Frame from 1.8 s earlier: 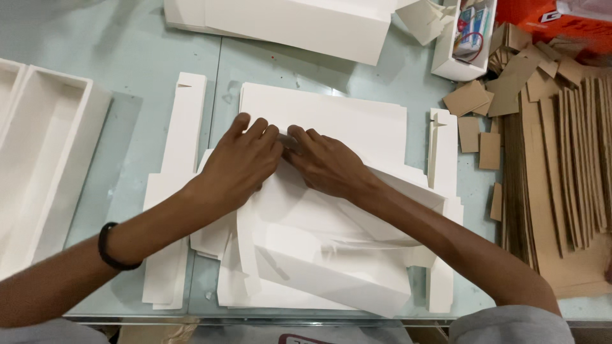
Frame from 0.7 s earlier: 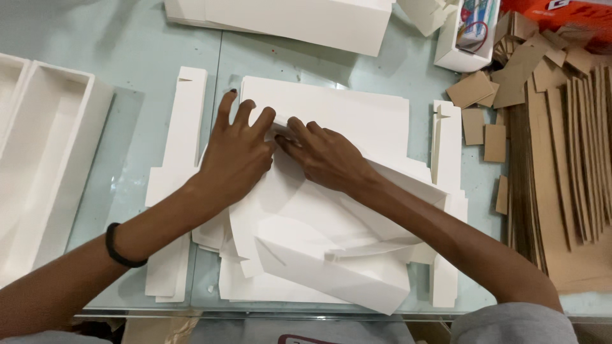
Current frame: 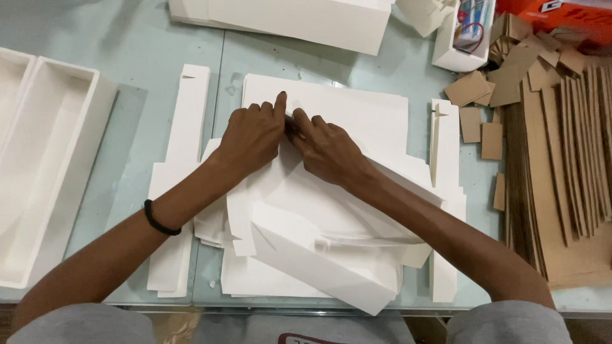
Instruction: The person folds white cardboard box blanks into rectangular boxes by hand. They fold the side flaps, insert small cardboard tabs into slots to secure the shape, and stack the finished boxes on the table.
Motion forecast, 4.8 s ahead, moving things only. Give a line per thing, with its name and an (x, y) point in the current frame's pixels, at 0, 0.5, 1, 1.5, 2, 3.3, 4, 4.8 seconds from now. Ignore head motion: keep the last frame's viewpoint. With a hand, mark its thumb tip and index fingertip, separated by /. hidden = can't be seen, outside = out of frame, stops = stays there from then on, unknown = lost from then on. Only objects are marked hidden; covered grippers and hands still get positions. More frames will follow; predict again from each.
left hand: (269, 131)/(279, 97) (269, 129)/(278, 109) (247, 133)/(251, 114) (285, 150)/(285, 144) (361, 151)/(360, 130) (380, 130)/(376, 122) (380, 131)/(377, 124) (377, 140)/(377, 119)
right hand: (305, 139)/(294, 130) (299, 147)/(283, 132) (352, 155)/(349, 121) (397, 148)/(406, 128) (390, 147)/(393, 130) (403, 161)/(404, 133) (405, 160)/(393, 137) (406, 151)/(400, 138)

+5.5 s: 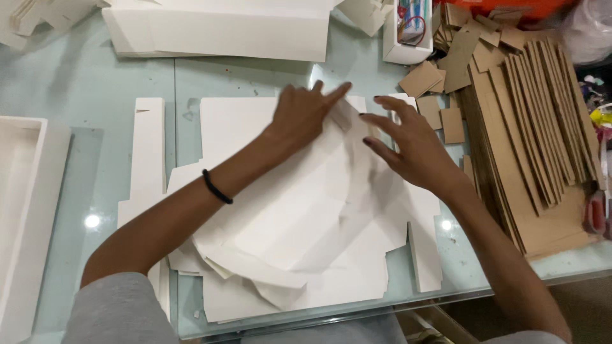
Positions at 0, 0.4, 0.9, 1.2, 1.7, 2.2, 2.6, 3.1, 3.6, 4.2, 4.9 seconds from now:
white cardboard box blank: (292, 205) (283, 197) (309, 211) (326, 195) (334, 191) (335, 186) (325, 189) (325, 189) (324, 188) (326, 192) (334, 189)
small brown cardboard tab: (429, 112) (429, 112) (429, 112) (429, 112) (429, 112) (424, 103) (339, 151) (270, 148) (263, 167) (246, 169) hidden
small brown cardboard tab: (452, 125) (452, 125) (452, 125) (452, 125) (452, 125) (408, 140) (360, 157) (271, 246) (284, 251) (282, 244) (405, 174)
left hand: (317, 111)/(336, 87) (196, 130)/(176, 148) (267, 199)/(257, 185) (312, 200)/(308, 194) (306, 220)/(305, 172) (288, 240)/(284, 192) (282, 207)/(280, 163) (258, 247)/(261, 244) (274, 251)/(274, 249) (271, 238)/(270, 239) (326, 251)/(324, 240)
right hand: (369, 141)/(362, 119) (393, 199)/(390, 188) (356, 183)/(352, 181) (348, 198)/(349, 198) (393, 174)/(395, 151) (431, 122)/(428, 107) (375, 160)/(362, 138) (288, 152)/(286, 149) (283, 157)/(278, 156) (270, 176)/(244, 178) (414, 170)/(413, 153)

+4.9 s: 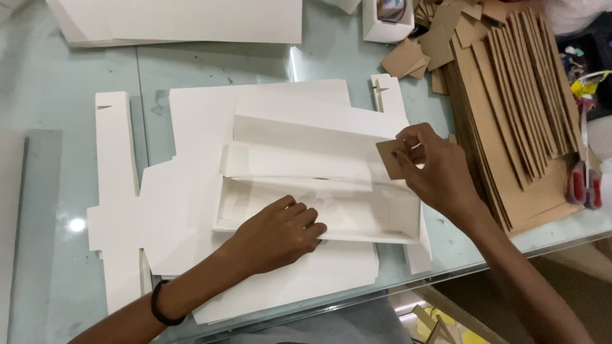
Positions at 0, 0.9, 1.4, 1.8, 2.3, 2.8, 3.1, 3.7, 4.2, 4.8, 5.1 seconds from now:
white cardboard box blank: (320, 179) (319, 180) (321, 179) (319, 177) (319, 177) (318, 176) (315, 179) (302, 176) (308, 178) (307, 189) (307, 189)
small brown cardboard tab: (393, 159) (419, 158) hidden hidden hidden hidden hidden hidden hidden hidden hidden
long brown cardboard strip: hidden hidden hidden (509, 109) (507, 110) (493, 103) (439, 67) (299, 184) (300, 193) stops
left hand: (316, 243)/(313, 232) (317, 234)/(313, 235) (319, 231)/(316, 230) (319, 234)/(318, 229) (319, 235)/(318, 229) (319, 237)/(320, 227) (322, 242)/(333, 218) (251, 190)/(255, 180) (241, 187)/(233, 190) (234, 201)/(216, 182) (232, 198)/(221, 190)
right hand: (401, 154)/(400, 136) (430, 142)/(434, 152) (411, 171)/(421, 182) (502, 120)/(518, 111) (504, 117)/(512, 116) (511, 121)/(509, 106) (451, 104)/(444, 85) (333, 187)/(320, 178) (371, 196)/(364, 188) (381, 199)/(382, 191) (384, 196)/(387, 189)

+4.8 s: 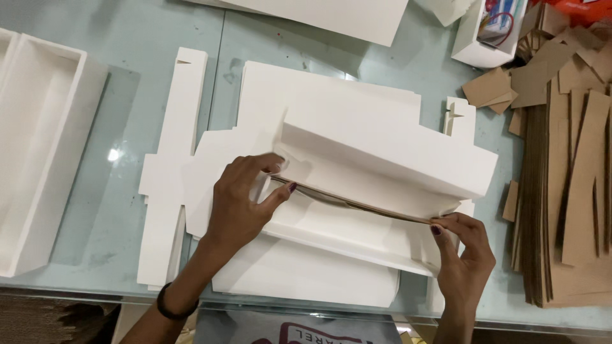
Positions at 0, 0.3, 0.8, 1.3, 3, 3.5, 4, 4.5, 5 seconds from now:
white cardboard box blank: (363, 196) (363, 196) (359, 193) (356, 203) hidden hidden outside outside hidden
white cardboard box blank: (311, 11) (311, 11) (311, 11) (311, 11) (311, 11) (311, 11) outside outside (350, 153)
left hand: (289, 186)/(280, 164) (288, 183)/(281, 173) (242, 125)/(265, 147) (281, 180)/(288, 138) unknown
right hand: (433, 227)/(437, 220) (437, 224)/(442, 219) (470, 208)/(467, 199) (428, 220)/(440, 187) unknown

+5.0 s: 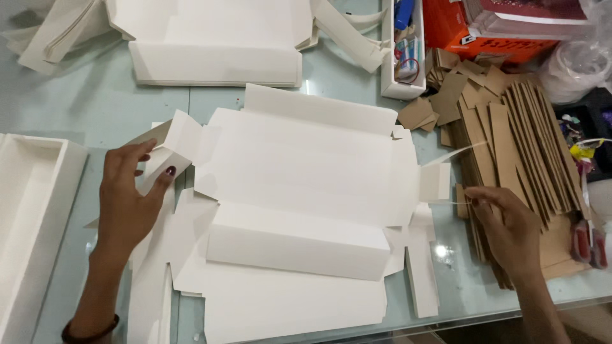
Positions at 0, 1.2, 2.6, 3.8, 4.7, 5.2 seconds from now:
white cardboard box blank: (306, 182) (319, 210) (307, 209) (307, 213) (306, 215) (302, 217)
long brown cardboard strip: (505, 162) (505, 162) (542, 120) (322, 168) (311, 177) (302, 176)
left hand: (166, 171)/(153, 142) (247, 183)/(256, 163) (248, 176)/(248, 185) (255, 173)/(258, 170) (251, 179)/(249, 175) (252, 179)/(241, 174)
right hand: (470, 207)/(464, 193) (441, 191)/(439, 174) (562, 153)/(549, 152) (437, 235)/(416, 225) (380, 191)/(368, 174) (379, 192)/(380, 191)

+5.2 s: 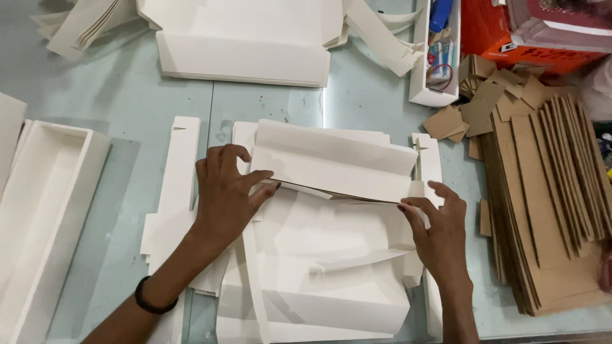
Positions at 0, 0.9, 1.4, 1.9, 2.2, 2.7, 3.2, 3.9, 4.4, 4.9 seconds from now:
white cardboard box blank: (325, 229) (329, 230) (332, 242) (333, 243) (334, 245) (334, 252) (331, 252) (324, 261) stops
left hand: (275, 184)/(263, 179) (270, 186)/(260, 173) (267, 190)/(268, 175) (283, 183)/(281, 176) (282, 206)/(284, 181) (282, 194)/(293, 173) (286, 189)/(290, 179) (273, 183)/(277, 175) (246, 212)/(265, 186) (247, 219)/(276, 207)
right hand: (405, 208)/(405, 205) (406, 210)/(409, 203) (417, 214)/(417, 202) (421, 214)/(423, 221) (433, 223)/(421, 223) (408, 228)/(410, 192) (375, 211)/(371, 198) (290, 210)/(291, 185) (299, 199)/(283, 191) (298, 204)/(291, 196)

